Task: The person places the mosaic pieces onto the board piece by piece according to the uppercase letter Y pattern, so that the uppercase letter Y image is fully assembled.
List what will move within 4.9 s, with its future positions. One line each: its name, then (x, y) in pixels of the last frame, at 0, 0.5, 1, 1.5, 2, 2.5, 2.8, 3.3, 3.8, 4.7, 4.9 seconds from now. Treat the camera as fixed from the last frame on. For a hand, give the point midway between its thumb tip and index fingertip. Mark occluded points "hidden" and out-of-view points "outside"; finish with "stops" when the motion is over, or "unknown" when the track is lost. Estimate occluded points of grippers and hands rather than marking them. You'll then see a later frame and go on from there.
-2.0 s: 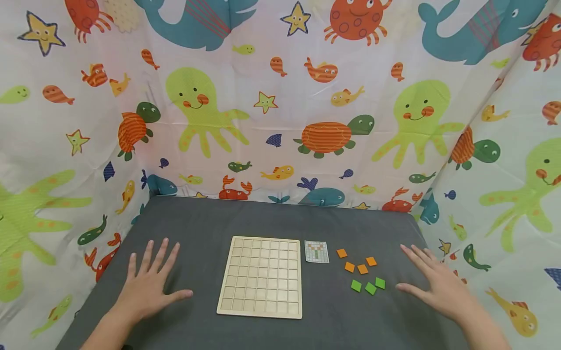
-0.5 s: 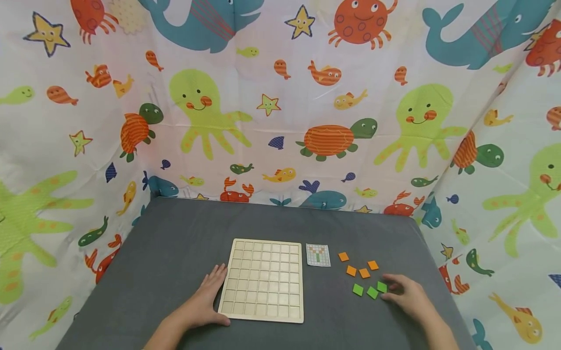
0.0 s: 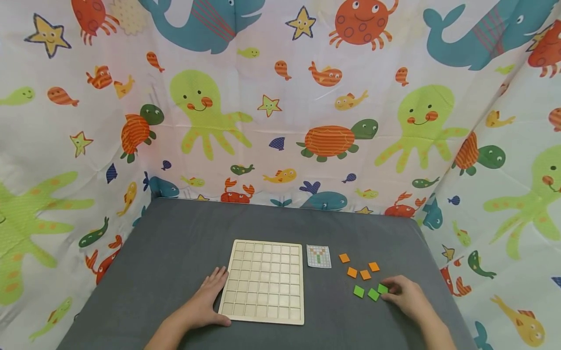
green square mosaic tile: (383, 289) (384, 285) (375, 278) (359, 275) (344, 277) (328, 276) (321, 276) (311, 277) (304, 278) (291, 282) (287, 283)
right hand: (382, 289) (382, 285) (374, 278) (359, 275) (343, 276) (328, 276) (321, 276) (311, 278) (304, 278) (292, 281) (288, 282)

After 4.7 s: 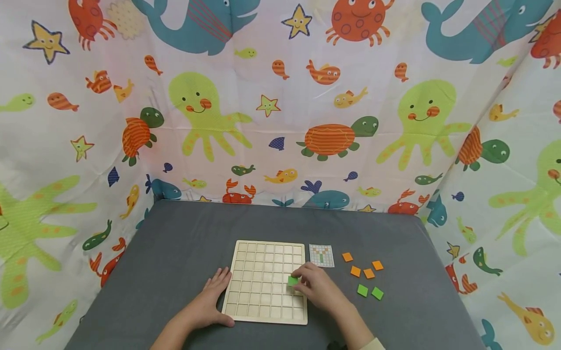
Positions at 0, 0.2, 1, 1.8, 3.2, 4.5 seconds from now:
green square mosaic tile: (293, 282) (289, 283) (275, 288) (267, 298) stops
right hand: (294, 281) (291, 282) (277, 287) (268, 296) (280, 284) (322, 272)

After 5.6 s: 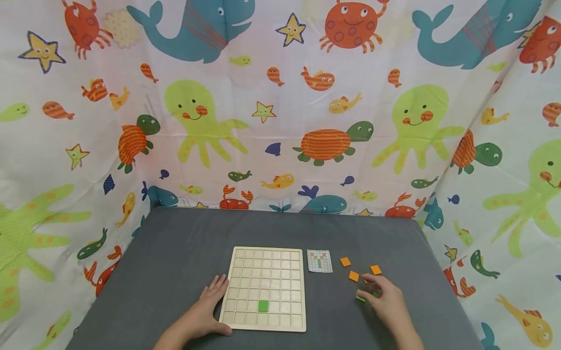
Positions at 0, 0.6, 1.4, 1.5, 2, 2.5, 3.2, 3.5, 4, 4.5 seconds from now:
green square mosaic tile: hidden (376, 298) (376, 297) (377, 296) (368, 288) (358, 283) (339, 279) (334, 279) (325, 279) (317, 281)
right hand: (361, 284) (371, 292) (374, 296) (375, 295) (368, 287) (357, 283) (338, 278) (333, 278) (324, 278) (316, 280)

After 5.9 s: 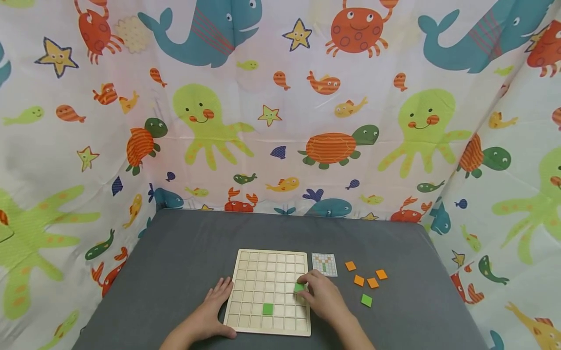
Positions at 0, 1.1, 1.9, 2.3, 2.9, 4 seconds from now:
green square mosaic tile: (299, 288) (279, 291) (269, 295) stops
right hand: (299, 287) (280, 291) (270, 295) (269, 296) (270, 295) (284, 281)

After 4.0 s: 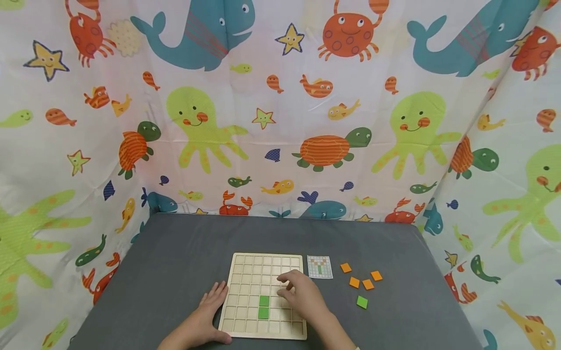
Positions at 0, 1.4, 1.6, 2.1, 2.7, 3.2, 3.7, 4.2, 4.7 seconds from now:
green square mosaic tile: (362, 302) (362, 302) (362, 302) (362, 302) (362, 302) (362, 302) (361, 302) (356, 293) (344, 286)
right hand: (280, 284) (324, 285) (332, 286) (346, 286) (357, 296) (361, 303) (360, 301) (356, 292) (345, 285)

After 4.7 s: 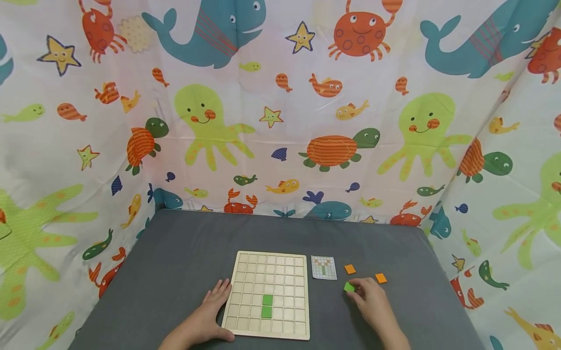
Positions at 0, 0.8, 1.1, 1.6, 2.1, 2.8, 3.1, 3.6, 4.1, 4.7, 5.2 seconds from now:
green square mosaic tile: (349, 288) (330, 284) (324, 284) (313, 282) (306, 282) (294, 281) (289, 279) (280, 278) (269, 286) stops
right hand: (349, 287) (329, 285) (324, 284) (313, 282) (307, 281) (295, 280) (290, 278) (281, 277) (269, 285) stops

